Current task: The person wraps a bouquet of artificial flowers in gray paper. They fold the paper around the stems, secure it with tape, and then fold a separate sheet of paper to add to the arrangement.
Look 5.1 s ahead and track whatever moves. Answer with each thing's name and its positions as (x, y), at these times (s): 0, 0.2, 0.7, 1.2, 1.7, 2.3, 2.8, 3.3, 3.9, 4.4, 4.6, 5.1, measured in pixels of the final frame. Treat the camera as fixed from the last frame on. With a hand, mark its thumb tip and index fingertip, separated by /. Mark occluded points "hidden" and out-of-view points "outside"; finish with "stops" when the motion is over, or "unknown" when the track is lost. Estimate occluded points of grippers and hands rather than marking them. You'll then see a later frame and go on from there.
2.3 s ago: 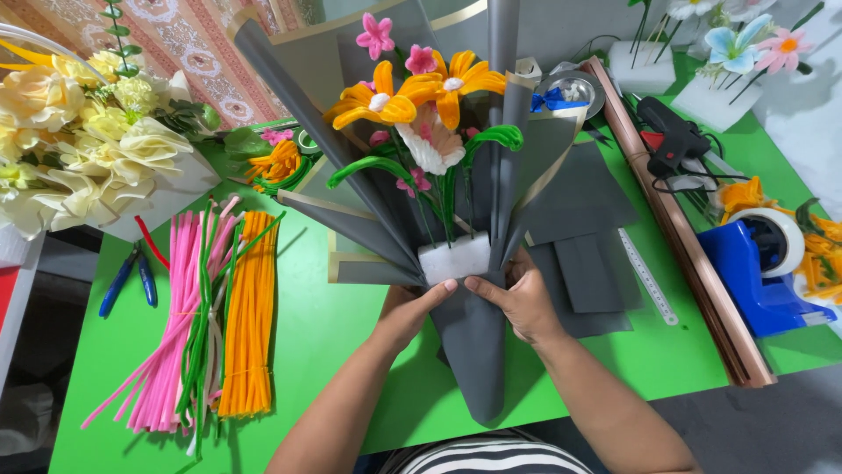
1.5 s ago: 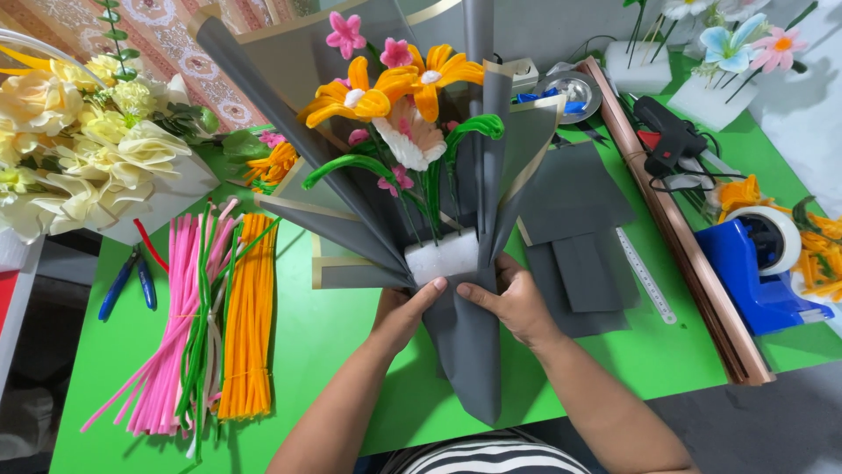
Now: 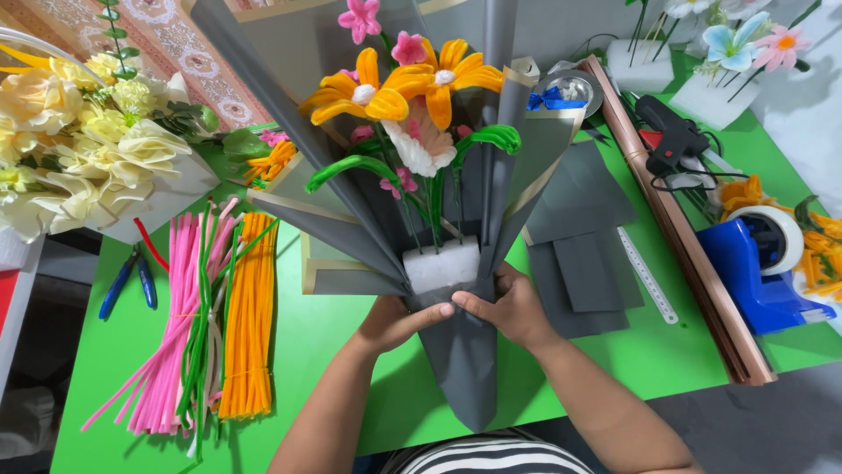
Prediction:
artificial flower bouquet wrapped in gray paper: (428, 211) (425, 210) (423, 209) (430, 205) (420, 202) (430, 209) (436, 207) (428, 207) (426, 188) (346, 157) (330, 205) (386, 191)
left hand: (456, 307)/(436, 275) (448, 305)/(446, 276) (452, 303)/(445, 274) (450, 287)/(412, 260) (445, 281)/(421, 268) (451, 281)/(431, 260) (451, 288)/(448, 272) (448, 288)/(437, 269) (451, 281)/(403, 259) (486, 324)/(449, 265) (473, 321)/(456, 286) (436, 281)/(433, 266)
right hand: (455, 295)/(470, 274) (456, 299)/(469, 276) (459, 295)/(470, 270) (464, 285)/(474, 260) (460, 284)/(471, 257) (460, 292)/(469, 264) (461, 291)/(472, 268) (454, 293)/(473, 257) (457, 280)/(483, 260) (458, 275)/(488, 253) (452, 288)/(462, 259) (457, 311)/(451, 273)

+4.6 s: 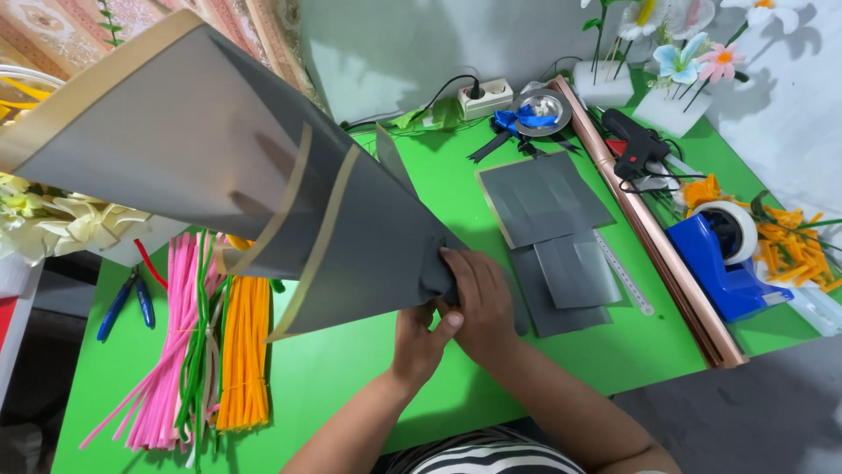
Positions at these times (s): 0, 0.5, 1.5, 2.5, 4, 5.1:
artificial flower bouquet wrapped in gray paper: (322, 211) (374, 196) (393, 217) (390, 208) (400, 214) (393, 212)
piece of clear tape: hidden hidden hidden hidden (601, 304) (433, 280)
left hand: (461, 317)/(444, 285) (425, 280)/(421, 268) (428, 270)/(427, 273) (417, 280)/(417, 273) (425, 282)/(425, 280) (426, 281)/(423, 278)
right hand: (437, 280)/(445, 252) (443, 300)/(435, 265) (454, 270)/(455, 262) (757, 247)/(756, 264) (624, 318)/(608, 298) (438, 305)/(458, 268)

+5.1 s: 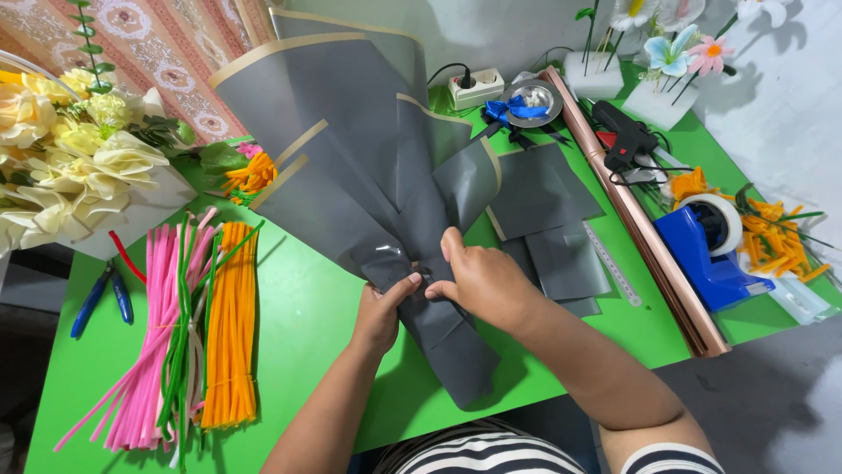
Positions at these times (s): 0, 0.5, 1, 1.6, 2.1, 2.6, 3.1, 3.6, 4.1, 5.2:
artificial flower bouquet wrapped in gray paper: (384, 204) (380, 203) (367, 201) (414, 172) (426, 208) (387, 232) (344, 218) (335, 215) (329, 212) (425, 262)
left hand: (418, 275)/(415, 272) (414, 271)/(412, 268) (413, 268)/(407, 264) (473, 327)/(417, 242) (418, 297)/(393, 250) (412, 262)/(389, 248) (377, 264)/(361, 243) (368, 264)/(353, 243) (365, 260)/(348, 243) (440, 285)/(425, 284)
right hand: (431, 299)/(451, 261) (472, 260)/(509, 237) (403, 307)/(441, 288) (442, 283)/(455, 243) (460, 294)/(464, 279) (425, 308)/(426, 263) (416, 352)/(417, 293) (430, 371)/(418, 328) (449, 385)/(418, 345) (456, 254)/(485, 234)

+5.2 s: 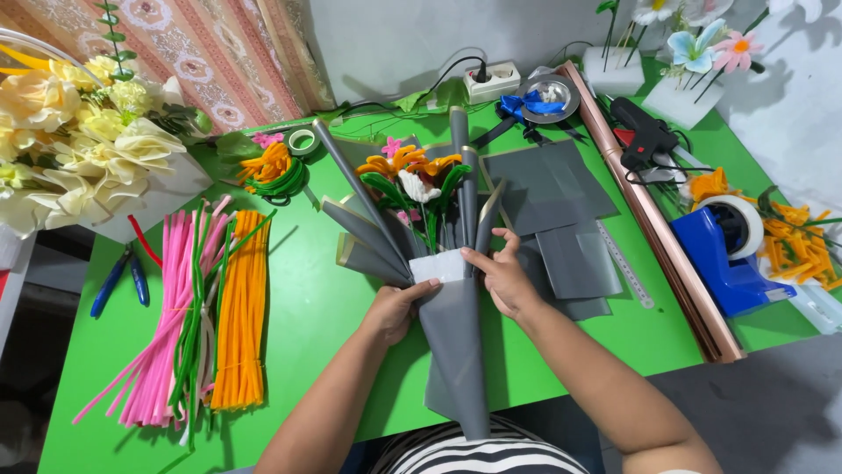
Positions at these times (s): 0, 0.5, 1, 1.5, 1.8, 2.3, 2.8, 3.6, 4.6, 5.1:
left hand: (448, 280)/(433, 279) (405, 249)/(354, 242) (384, 256)/(311, 261) (437, 277)/(423, 253) (436, 275)/(420, 251) (439, 274)/(441, 248) (476, 310)/(474, 268) (438, 275)/(423, 250) (448, 284)/(437, 252) (492, 356)/(493, 302)
right hand: (465, 250)/(496, 232) (470, 240)/(511, 216) (479, 230)/(527, 196) (468, 230)/(473, 214) (474, 226)/(467, 207) (474, 223)/(474, 208) (481, 191)/(486, 174) (460, 230)/(470, 218) (503, 204)/(511, 194) (537, 233)/(542, 209)

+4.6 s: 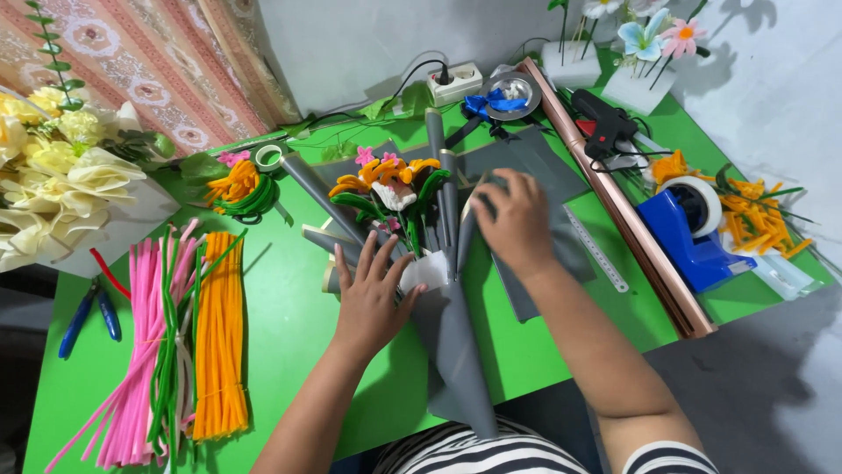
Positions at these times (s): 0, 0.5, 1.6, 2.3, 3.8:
artificial flower bouquet wrapped in gray paper: (421, 259) (420, 258) (392, 217) stops
gray paper sheet with gold border: (537, 165) (537, 165) (432, 279) (385, 305) (403, 354)
left hand: (425, 286)/(411, 256) (474, 354)/(471, 301) (389, 295)/(395, 270) (343, 306)/(352, 295) (380, 350)/(353, 309)
right hand: (473, 202)/(480, 192) (510, 227)/(513, 203) (424, 371)/(407, 354) (443, 316)/(458, 270) (549, 282)/(554, 267)

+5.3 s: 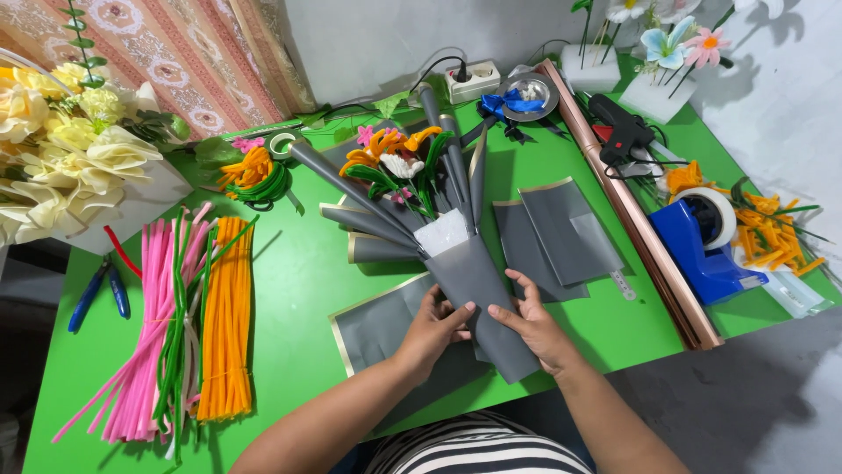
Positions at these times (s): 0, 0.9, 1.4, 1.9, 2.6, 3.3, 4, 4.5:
left hand: (473, 302)/(445, 289) (450, 267)/(442, 268) (438, 265)/(440, 267) (428, 260)/(435, 273) (442, 253)/(433, 261) (440, 258)/(432, 268) stops
right hand: (491, 308)/(506, 274) (462, 232)/(458, 206) (461, 238)/(463, 225) (466, 247)/(468, 235) (463, 239)/(463, 238) (761, 243)/(749, 266) (749, 253)/(756, 273) (755, 290)/(751, 297)

